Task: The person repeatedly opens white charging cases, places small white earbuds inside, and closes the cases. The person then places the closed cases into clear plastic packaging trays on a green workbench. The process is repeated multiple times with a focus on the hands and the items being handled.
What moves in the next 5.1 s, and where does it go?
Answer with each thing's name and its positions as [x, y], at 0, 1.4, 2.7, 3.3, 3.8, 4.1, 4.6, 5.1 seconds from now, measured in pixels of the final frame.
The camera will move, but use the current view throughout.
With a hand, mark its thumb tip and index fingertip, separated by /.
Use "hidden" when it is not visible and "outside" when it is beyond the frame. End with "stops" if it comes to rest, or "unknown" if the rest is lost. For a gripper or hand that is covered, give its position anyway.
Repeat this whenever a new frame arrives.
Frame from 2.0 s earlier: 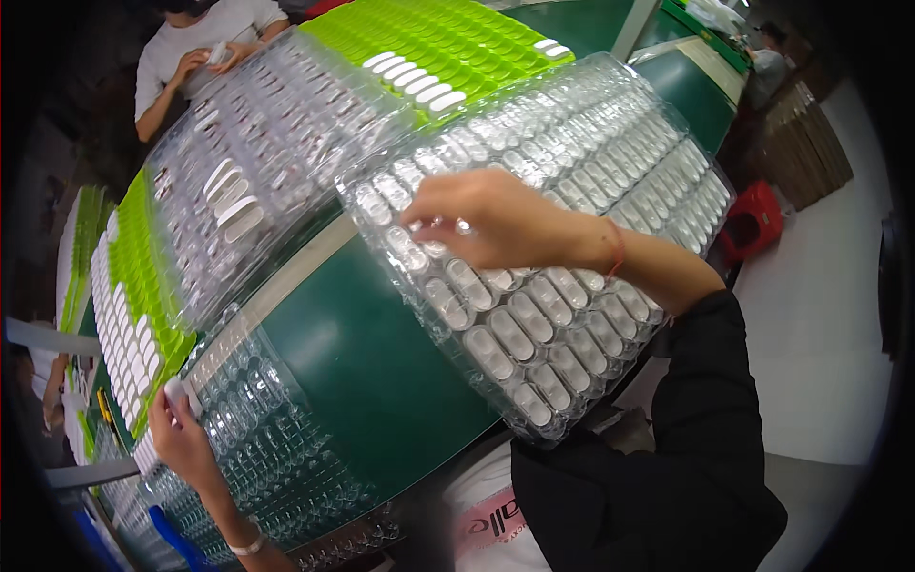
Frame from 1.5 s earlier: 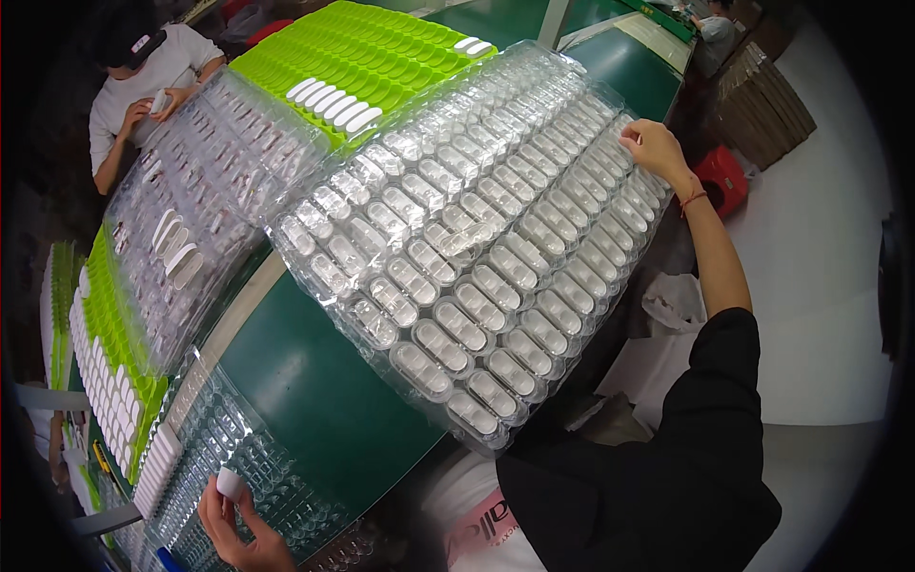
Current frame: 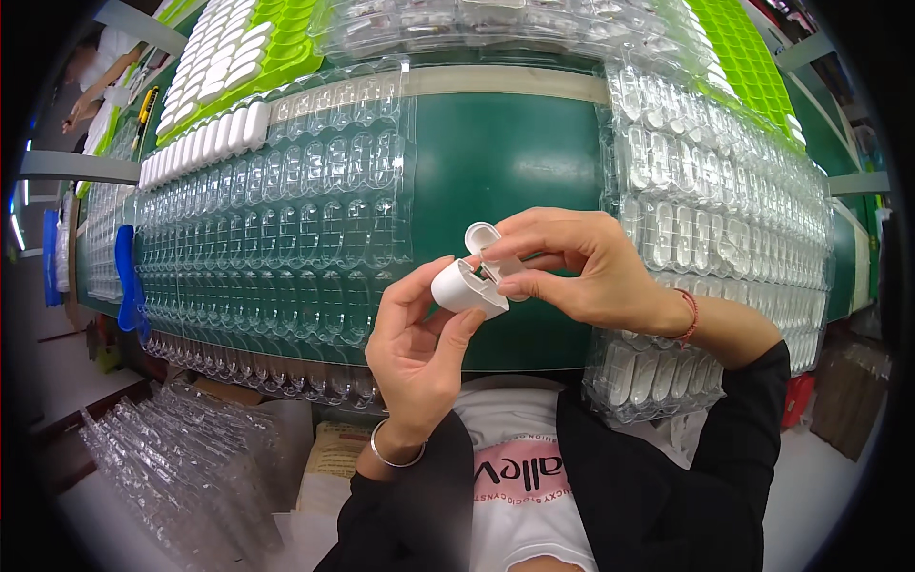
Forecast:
white charging case: [467, 285] [477, 285] [491, 315] [474, 299] [403, 308] [376, 303] [368, 293] [365, 299]
left hand: [475, 313]/[441, 260] [479, 309]/[451, 257] [496, 346]/[465, 300] [497, 336]/[430, 272] [439, 339]/[363, 289] [412, 335]/[335, 285] [403, 329]/[330, 268] [406, 337]/[320, 281]
right hand: [511, 286]/[487, 255] [509, 280]/[495, 261] [511, 305]/[503, 293] [505, 338]/[512, 329] [449, 322]/[449, 304] [380, 17]/[385, 16] outside outside

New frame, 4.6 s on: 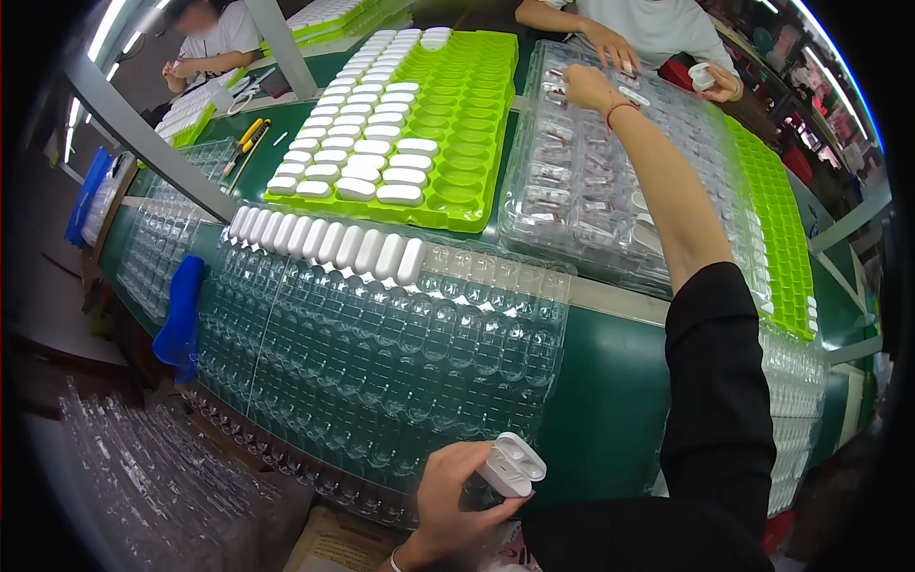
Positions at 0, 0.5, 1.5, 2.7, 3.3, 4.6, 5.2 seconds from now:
white charging case: [510, 466] [509, 471] [602, 528] [607, 493] [604, 486] [618, 498] [588, 507]
white earbud holder insert with circuit board: [558, 82] [572, 67] [720, 419] [650, 479] [625, 482] [615, 502] hidden
left hand: [521, 491]/[494, 448] [524, 497]/[486, 458] [593, 549]/[601, 516] [602, 505]/[605, 480] [596, 494]/[608, 474] [602, 503]/[601, 498] [570, 513]/[582, 486]
right hand: [566, 89]/[566, 83] [572, 86]/[576, 82] [732, 421]/[724, 419] [659, 480]/[647, 470] [636, 485]/[627, 475] [639, 511]/[595, 516] [607, 514]/[601, 497]

